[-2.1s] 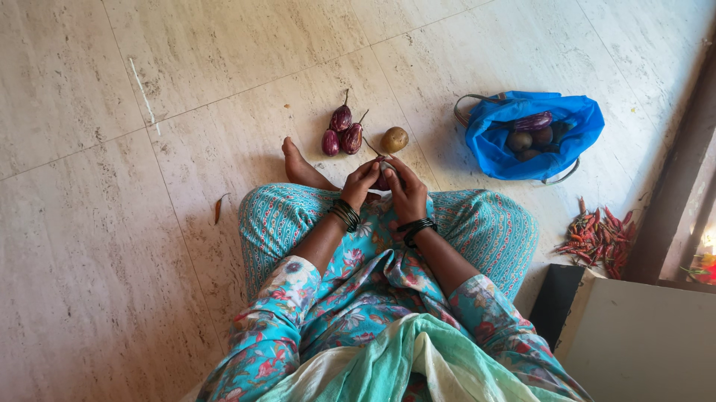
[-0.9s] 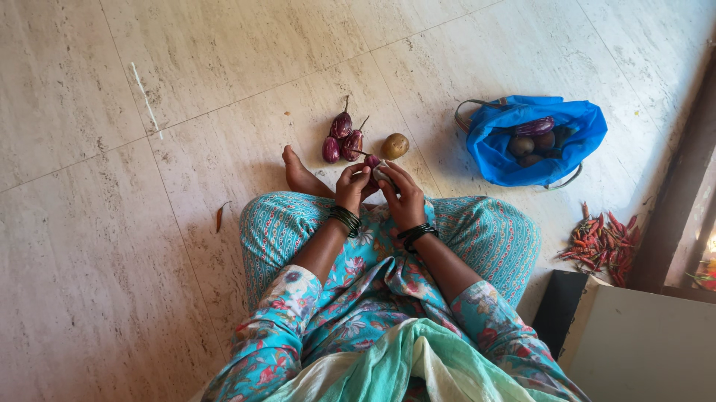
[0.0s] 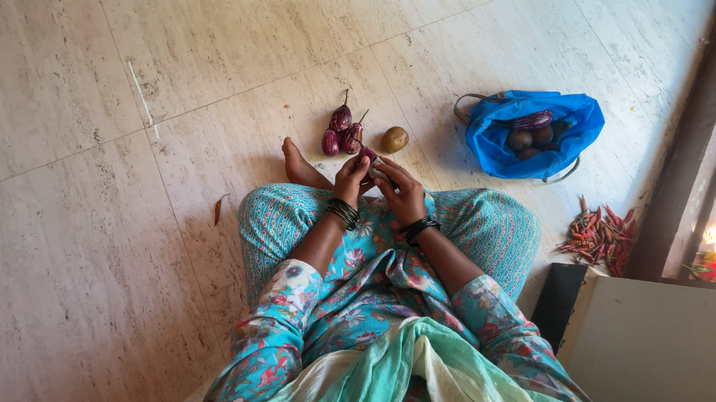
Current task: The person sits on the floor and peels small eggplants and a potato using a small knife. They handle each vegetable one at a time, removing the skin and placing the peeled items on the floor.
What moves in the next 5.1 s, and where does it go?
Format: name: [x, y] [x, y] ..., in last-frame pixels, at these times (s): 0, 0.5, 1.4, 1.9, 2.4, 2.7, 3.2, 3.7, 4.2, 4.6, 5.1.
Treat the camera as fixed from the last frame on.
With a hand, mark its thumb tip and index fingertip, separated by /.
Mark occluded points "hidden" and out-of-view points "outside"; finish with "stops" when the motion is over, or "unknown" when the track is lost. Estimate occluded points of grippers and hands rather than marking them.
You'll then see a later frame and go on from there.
small purple eggplant: [368, 162] [372, 161] [361, 162] [378, 167] [383, 166] [381, 164] [380, 166] [369, 162] [385, 175] [370, 163] [384, 174]
small grey scraper: [377, 172] [382, 166] [371, 173] [389, 165] [391, 164] [394, 163] [392, 165] [381, 171] [393, 165] [383, 170] [393, 165]
left hand: [365, 158]/[370, 156] [368, 160]/[371, 154] [359, 156]/[362, 153] [374, 166]/[372, 156] [375, 163]/[380, 161] [376, 165]/[379, 158] [375, 163]/[380, 157] [364, 160]/[367, 154] [380, 167]/[385, 162] [366, 160]/[367, 153] [381, 167]/[383, 160]
right hand: [377, 181]/[378, 165] [381, 175]/[383, 160] [374, 181]/[375, 165] [386, 172]/[389, 157] [389, 171]/[391, 156] [389, 169]/[392, 155] [387, 171]/[390, 157] [380, 178]/[382, 162] [389, 169]/[391, 155] [382, 177]/[383, 163] [391, 168]/[392, 157]

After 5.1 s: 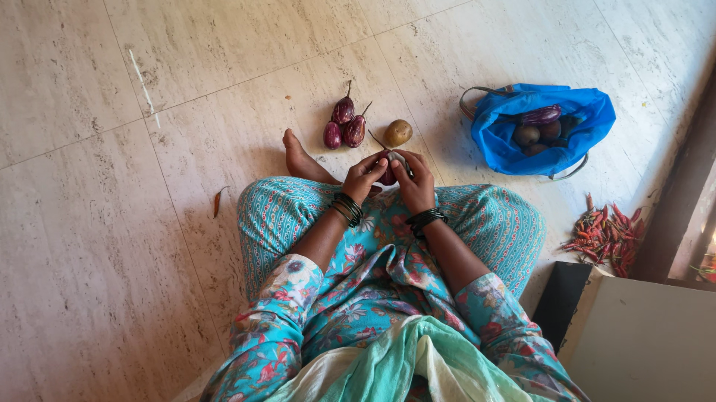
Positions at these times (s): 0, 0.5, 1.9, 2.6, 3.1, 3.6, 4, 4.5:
small purple eggplant: [387, 169] [367, 155] [388, 172] [393, 172] [366, 156] [391, 171] [366, 155] [394, 172]
small grey scraper: [396, 160] [377, 170] [394, 158] [400, 161] [377, 170] [400, 158] [376, 170] [400, 158]
left hand: [384, 161]/[386, 154] [364, 149]/[368, 145] [385, 163]/[388, 154] [387, 162]/[392, 157] [360, 151]/[364, 145] [388, 162]/[391, 152] [360, 148]/[367, 146] [389, 161]/[395, 154]
right hand: [394, 162]/[396, 151] [378, 175]/[378, 160] [394, 164]/[396, 150] [397, 165]/[399, 151] [379, 176]/[377, 159] [397, 163]/[397, 149] [379, 178]/[378, 161] [398, 164]/[398, 150]

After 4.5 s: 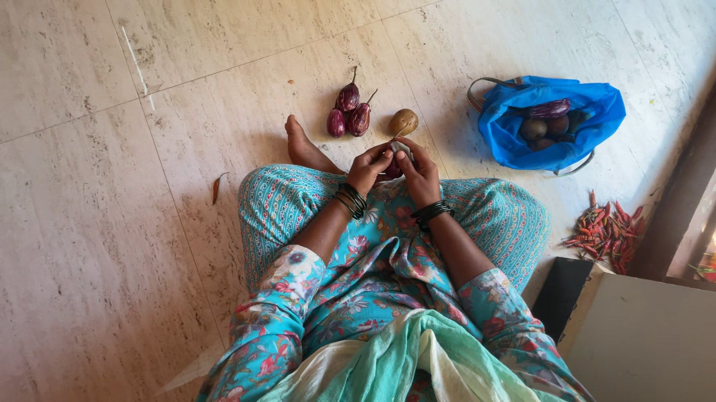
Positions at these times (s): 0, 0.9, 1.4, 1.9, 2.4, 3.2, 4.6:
small purple eggplant: [394, 162] [391, 164] [372, 146] [370, 145] [390, 160] [393, 161] [369, 145]
small grey scraper: [401, 148] [396, 149] [378, 157] [380, 155] [398, 147] [402, 147] [381, 159]
left hand: [389, 151]/[395, 144] [385, 152]/[394, 151] [366, 141]/[374, 139] [361, 142]/[368, 135] [386, 152]/[389, 145] [387, 151]/[393, 147] [365, 138]/[372, 136]
right hand: [398, 155]/[399, 140] [396, 157]/[396, 139] [382, 164]/[382, 146] [383, 163]/[385, 146] [398, 153]/[400, 139] [402, 153]/[403, 141] [381, 165]/[384, 150]

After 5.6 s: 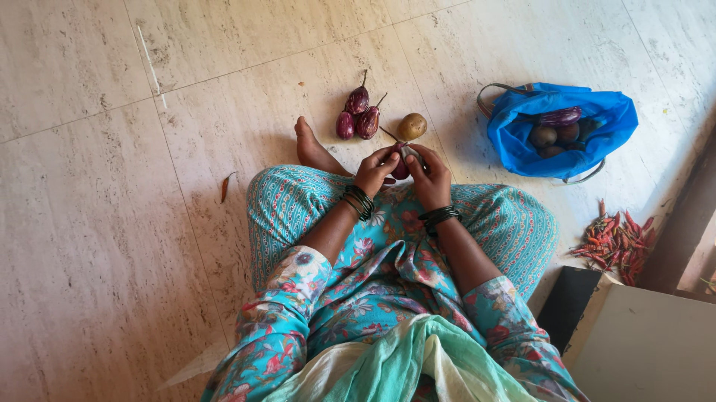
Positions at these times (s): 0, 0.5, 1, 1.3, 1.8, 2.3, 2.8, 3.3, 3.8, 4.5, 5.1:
small purple eggplant: [399, 162] [378, 148] [398, 164] [390, 157] [387, 155] [388, 154] [387, 157] [381, 146] [403, 165] [399, 162] [380, 147]
small grey scraper: [411, 154] [390, 163] [409, 154] [398, 157] [395, 159] [400, 156] [398, 160] [394, 158] [413, 153] [410, 153] [389, 162]
left hand: [396, 155]/[399, 149] [374, 142]/[375, 138] [395, 154]/[398, 149] [388, 155]/[393, 146] [382, 146]/[388, 148] [385, 149]/[389, 144] [384, 147]/[391, 149] [380, 143]/[381, 137] [401, 158]/[406, 154] [395, 153]/[400, 150] [376, 143]/[382, 138]
right hand: [409, 157]/[412, 145] [392, 169]/[394, 154] [407, 159]/[410, 147] [398, 163]/[401, 149] [393, 166]/[396, 150] [398, 163]/[401, 148] [396, 167]/[398, 152] [395, 166]/[398, 151] [410, 156]/[411, 146] [407, 158]/[409, 147] [392, 168]/[392, 153]

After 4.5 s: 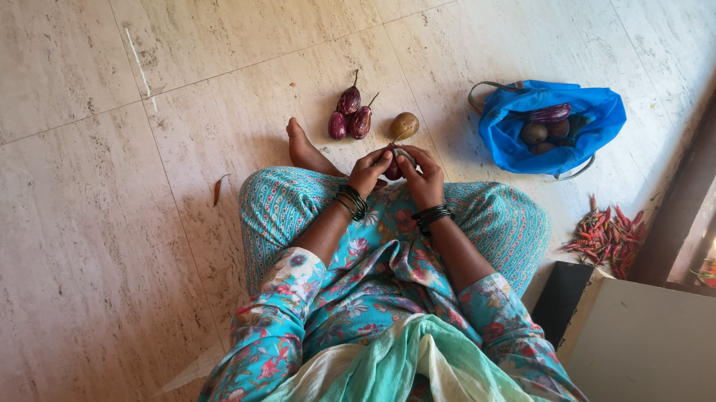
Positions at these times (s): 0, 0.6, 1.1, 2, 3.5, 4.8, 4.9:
small purple eggplant: [393, 163] [373, 148] [381, 151] [368, 148] [372, 153] [396, 166] [393, 164]
small grey scraper: [403, 154] [382, 163] [397, 156] [382, 162] [384, 166] [404, 154] [400, 154]
left hand: [389, 154]/[393, 151] [369, 144]/[375, 140] [375, 148]/[375, 138] [362, 142]/[368, 138] [372, 146]/[371, 141] [395, 161]/[396, 153] [393, 158]/[395, 147]
right hand: [400, 158]/[401, 148] [385, 169]/[385, 154] [394, 161]/[396, 147] [384, 169]/[384, 154] [386, 171]/[385, 158] [408, 157]/[404, 149] [405, 158]/[402, 148]

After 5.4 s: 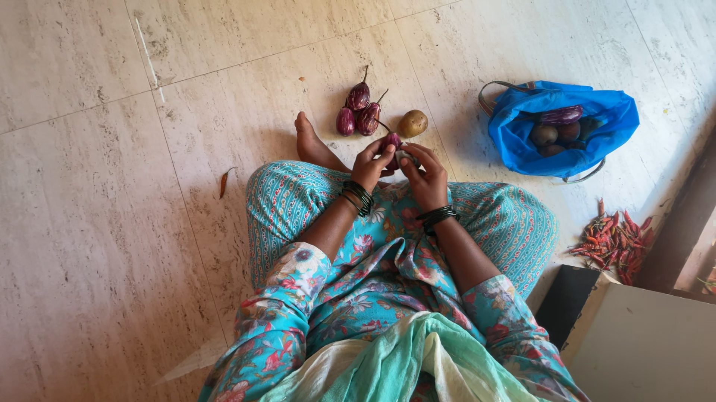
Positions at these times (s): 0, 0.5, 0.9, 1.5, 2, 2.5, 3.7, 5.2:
small purple eggplant: [390, 151] [393, 152] [390, 151] [379, 144] [407, 168] [382, 143] [405, 161] [380, 138]
left hand: [392, 147]/[394, 139] [389, 149]/[392, 138] [390, 146]/[392, 141] [376, 141]/[381, 135] [405, 159]/[410, 153] [380, 140]/[383, 131] [398, 150]/[405, 147] [377, 136]/[380, 130]

